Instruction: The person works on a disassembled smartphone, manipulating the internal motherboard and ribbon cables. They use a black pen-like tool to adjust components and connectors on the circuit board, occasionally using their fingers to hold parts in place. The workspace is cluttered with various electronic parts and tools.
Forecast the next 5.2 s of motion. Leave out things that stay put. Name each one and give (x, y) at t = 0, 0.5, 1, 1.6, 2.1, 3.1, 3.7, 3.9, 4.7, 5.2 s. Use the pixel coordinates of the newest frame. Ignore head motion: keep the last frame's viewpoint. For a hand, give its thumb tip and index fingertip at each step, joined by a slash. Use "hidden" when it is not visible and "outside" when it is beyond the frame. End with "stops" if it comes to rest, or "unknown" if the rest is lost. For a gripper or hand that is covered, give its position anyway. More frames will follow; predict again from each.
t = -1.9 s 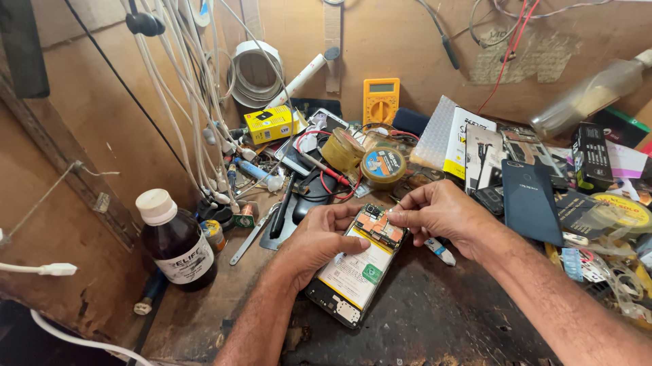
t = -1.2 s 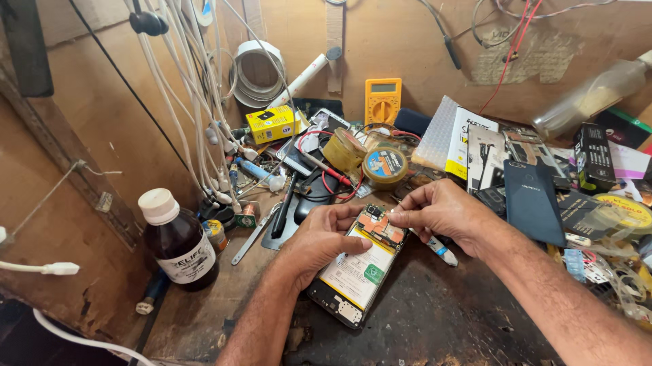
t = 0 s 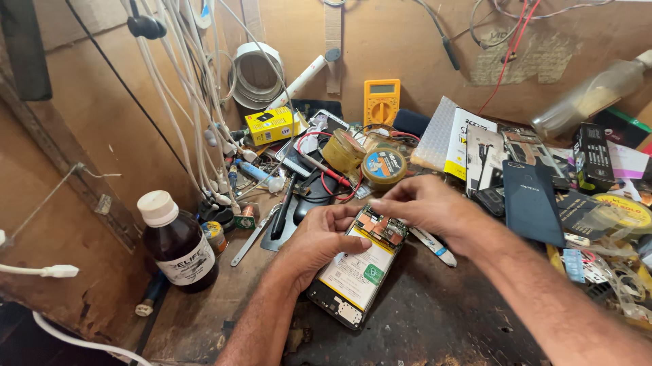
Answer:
phone motherboard with copper shields: (381, 226) (379, 228) (381, 229) (378, 227) (368, 221) (367, 220) (368, 220) (369, 219) (375, 219) (379, 215)
left hand: (366, 249)/(377, 214) (368, 249)/(377, 218) (370, 249)/(377, 218) (364, 246)/(372, 219) (360, 247)/(363, 199) stops
right hand: (374, 207)/(386, 209) (361, 210)/(374, 218) (358, 209)/(372, 216) (365, 204)/(370, 211) (385, 217)/(384, 211) (365, 226)/(372, 208) (366, 225)/(373, 209) (368, 224)/(372, 206) (378, 210)/(377, 201) (385, 206)/(384, 199)

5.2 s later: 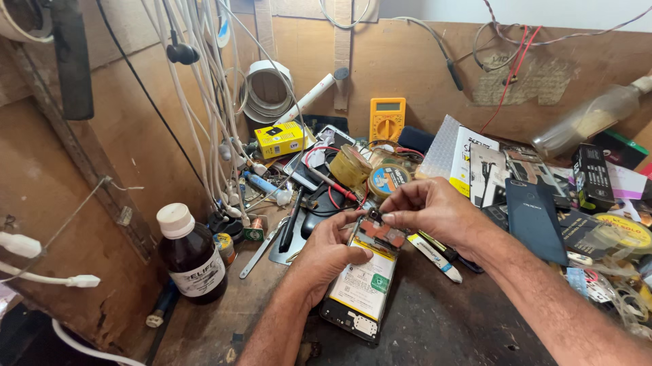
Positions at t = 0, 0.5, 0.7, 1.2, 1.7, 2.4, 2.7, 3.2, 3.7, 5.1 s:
left hand: (368, 259)/(368, 216) (370, 259)/(369, 215) (371, 259)/(370, 215) (372, 257)/(368, 213) (370, 259)/(370, 215) (373, 258)/(373, 216) (373, 257)/(378, 223) (373, 257)/(378, 222) (373, 244)/(377, 225) (364, 217)/(364, 230)
right hand: (388, 222)/(387, 214) (395, 209)/(394, 204) (394, 214)/(394, 208) (390, 215)/(390, 208) (392, 218)/(392, 210) (390, 222)/(392, 215) (388, 222)/(390, 218) (387, 222)/(388, 219) (382, 223)/(384, 221) (377, 224)/(380, 221)

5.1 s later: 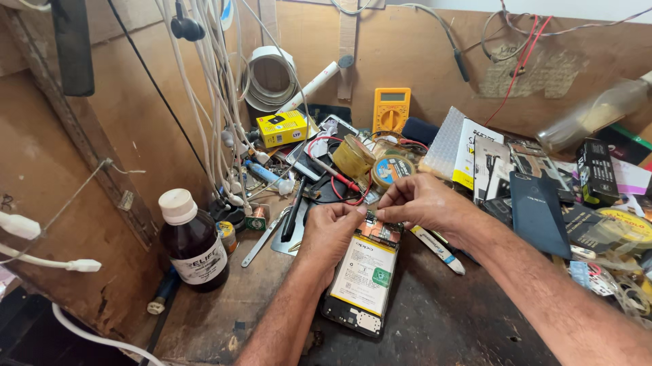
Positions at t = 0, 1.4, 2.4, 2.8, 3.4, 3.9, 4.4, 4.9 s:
phone motherboard with copper shields: (380, 228) (382, 228) (381, 227) (381, 228) (382, 232) (382, 231) (385, 226) (373, 215)
left hand: (365, 209)/(365, 222) (372, 234)/(357, 203) (373, 227)/(374, 207) (373, 224)/(373, 208) (376, 227)/(373, 212) (377, 228)/(375, 214) (372, 218)/(381, 217) (360, 215)/(365, 213)
right hand: (378, 216)/(381, 213) (366, 211)/(370, 220) (394, 226)/(396, 229) (391, 229)/(397, 228) (385, 215)/(391, 227) (384, 224)/(382, 227) (388, 219)/(386, 220) (416, 206)/(409, 208)

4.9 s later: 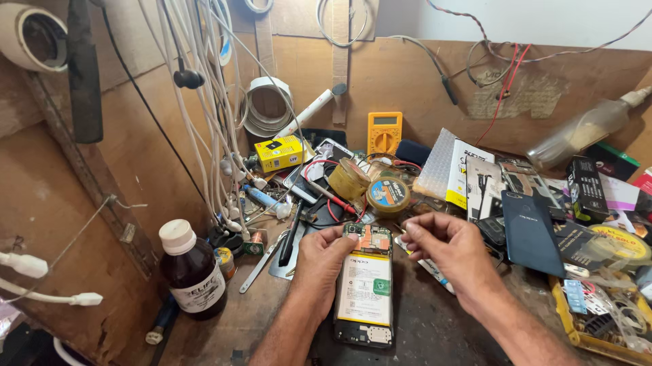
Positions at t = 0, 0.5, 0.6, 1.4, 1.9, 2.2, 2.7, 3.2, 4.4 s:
opened smartphone body with battery: (365, 288) (354, 295) (352, 296) (348, 278) (339, 296) (337, 297) (337, 283) stops
phone motherboard with copper shields: (368, 238) (373, 246) (372, 250) (378, 255) stops
black pen-like tweezers: hidden (424, 240) (424, 240) (453, 236) (453, 247) (454, 253) (452, 236) (443, 247) (434, 253)
left hand: (356, 237)/(361, 235) (359, 240)/(362, 238) (360, 244)/(357, 241) (388, 319)/(383, 290) (405, 345)/(394, 294) (402, 343)/(389, 290) (382, 295)/(370, 253) (363, 296)/(371, 262) (381, 318)/(384, 288)
right hand: (411, 226)/(404, 229) (447, 226)/(442, 226) (456, 236)/(456, 237) (453, 238)/(459, 237) (449, 253)/(450, 245) (447, 258)/(449, 249) (452, 229)/(451, 229) (422, 258)/(421, 250) (416, 263)/(415, 253)

